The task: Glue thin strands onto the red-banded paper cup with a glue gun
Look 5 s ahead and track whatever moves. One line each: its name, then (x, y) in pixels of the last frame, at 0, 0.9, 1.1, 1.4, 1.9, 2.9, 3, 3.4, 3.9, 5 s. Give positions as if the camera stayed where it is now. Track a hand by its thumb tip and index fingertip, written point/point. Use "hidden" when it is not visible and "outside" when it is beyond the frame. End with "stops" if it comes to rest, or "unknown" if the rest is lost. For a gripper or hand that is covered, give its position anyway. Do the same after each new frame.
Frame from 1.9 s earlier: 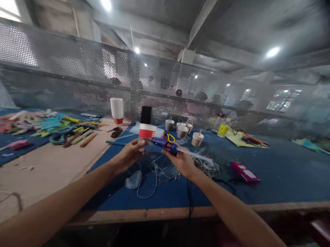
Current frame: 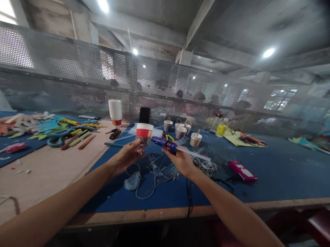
red-banded paper cup: (144, 133) (143, 133) (142, 132) (143, 132) (145, 134) (149, 137) (149, 137) (150, 138) stops
blue glue gun: (168, 145) (170, 140) (174, 133) (172, 141) (167, 151) (162, 153) stops
left hand: (144, 141)/(146, 139) (143, 140)/(146, 139) (142, 139)/(145, 139) (142, 140)/(144, 140) (146, 143)/(146, 141) (149, 145)/(151, 144) (149, 146)/(151, 144) (149, 145)/(152, 144) (149, 146)/(152, 144) (151, 147)/(152, 146)
right hand: (163, 150)/(166, 148) (164, 146)/(167, 151) (172, 140)/(175, 146) (169, 144)/(172, 151) (169, 150)/(174, 151) (159, 143)/(159, 147) (159, 143)/(159, 147) (160, 143)/(160, 147) (160, 143)/(161, 149) (160, 146)/(161, 150)

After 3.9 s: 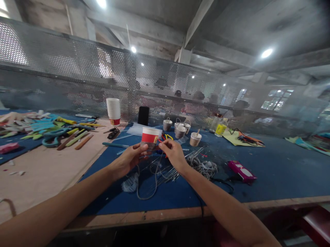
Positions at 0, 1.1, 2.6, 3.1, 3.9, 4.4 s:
red-banded paper cup: (150, 138) (152, 139) (152, 138) (147, 136) (145, 134) (142, 133)
left hand: (149, 146)/(152, 145) (151, 148)/(152, 147) (150, 145)/(153, 145) (149, 146)/(151, 143) (146, 143)/(147, 141) (145, 142)/(146, 140)
right hand: (160, 143)/(161, 149) (160, 146)/(161, 150) (155, 148)/(158, 149) (152, 153)/(149, 151) (167, 155)/(175, 157) unknown

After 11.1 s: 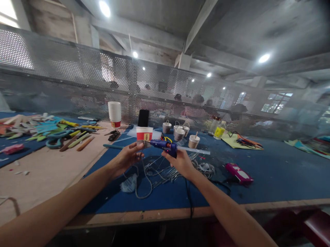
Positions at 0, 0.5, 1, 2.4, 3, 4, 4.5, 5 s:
blue glue gun: (167, 147) (175, 138) (168, 154) (160, 155) (160, 155) (160, 155) (160, 155) hidden
right hand: (163, 153)/(165, 155) (173, 143)/(174, 148) (169, 154)/(177, 160) (156, 143)/(154, 149) (156, 143)/(155, 149) (157, 145)/(157, 150) stops

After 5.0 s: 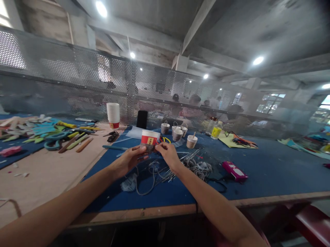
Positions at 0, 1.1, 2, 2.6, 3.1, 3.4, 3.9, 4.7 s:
red-banded paper cup: (150, 140) (150, 140) (142, 136) stops
blue glue gun: hidden hidden hidden (164, 154) (167, 154) (174, 138) (170, 134) (160, 149)
left hand: (147, 147)/(152, 146) (150, 148)/(150, 146) (144, 144)/(144, 144) stops
right hand: (156, 145)/(157, 151) (154, 146)/(153, 151) (149, 152)/(150, 156) (167, 153)/(171, 152) (169, 154)/(174, 157) (174, 141)/(179, 143) (165, 141)/(166, 142) (157, 154)/(161, 155)

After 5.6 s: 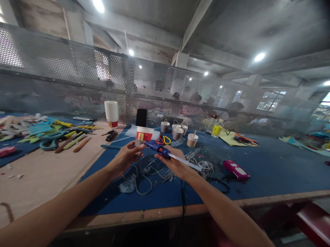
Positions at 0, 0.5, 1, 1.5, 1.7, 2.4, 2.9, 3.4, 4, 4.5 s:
blue glue gun: (159, 149) (159, 149) (160, 149) (161, 148) (161, 148) (162, 148) (162, 147) (162, 147) (163, 146) (173, 136)
left hand: (146, 146)/(143, 143) (145, 145)/(143, 143) (145, 146)/(143, 142) (144, 145)/(143, 142) (144, 145)/(144, 142) (144, 144)/(145, 141) (144, 144)/(145, 141) (142, 143)/(145, 141) (141, 142)/(145, 140) (139, 141)/(143, 139)
right hand: (156, 155)/(161, 156) (156, 155)/(161, 155) (157, 155)/(162, 156) (157, 155)/(163, 155) (157, 154)/(163, 155) (158, 154)/(164, 155) (159, 153)/(164, 155) (159, 153)/(163, 154) (160, 152)/(164, 154) (171, 139)/(172, 143)

